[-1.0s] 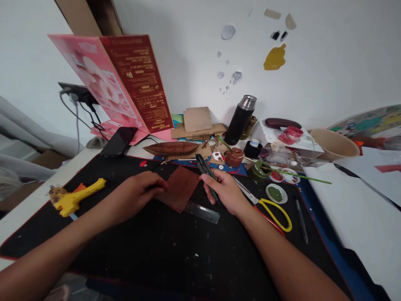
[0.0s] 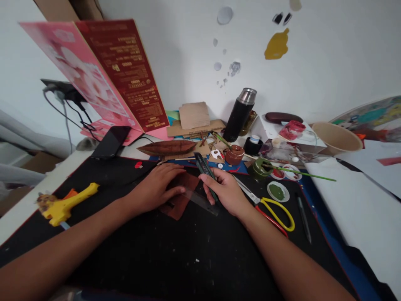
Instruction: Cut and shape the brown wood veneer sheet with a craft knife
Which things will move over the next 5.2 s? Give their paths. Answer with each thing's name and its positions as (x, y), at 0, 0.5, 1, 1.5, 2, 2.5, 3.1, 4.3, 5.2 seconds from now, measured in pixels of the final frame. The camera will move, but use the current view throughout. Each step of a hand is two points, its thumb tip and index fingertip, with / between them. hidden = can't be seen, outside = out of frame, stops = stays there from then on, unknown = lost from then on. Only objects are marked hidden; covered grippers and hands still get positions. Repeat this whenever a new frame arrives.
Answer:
clear plastic ruler: (195, 198) (188, 194) (188, 191) stops
dark green craft knife: (206, 176) (207, 174) (208, 172) (210, 170) (207, 169) (206, 169) (206, 169) (199, 171) (191, 181)
left hand: (184, 187)/(186, 172) (173, 206)/(182, 201) (176, 207)/(186, 195) (176, 205)/(186, 190) (177, 204)/(188, 191) (176, 204)/(188, 190) (181, 208)/(188, 191) stops
right hand: (200, 172)/(206, 183) (200, 172)/(205, 181) (203, 168)/(203, 177) (205, 166)/(203, 173) (203, 166)/(203, 175) (201, 167)/(203, 177) (201, 167)/(204, 178) (195, 174)/(198, 180) (195, 185)/(190, 179)

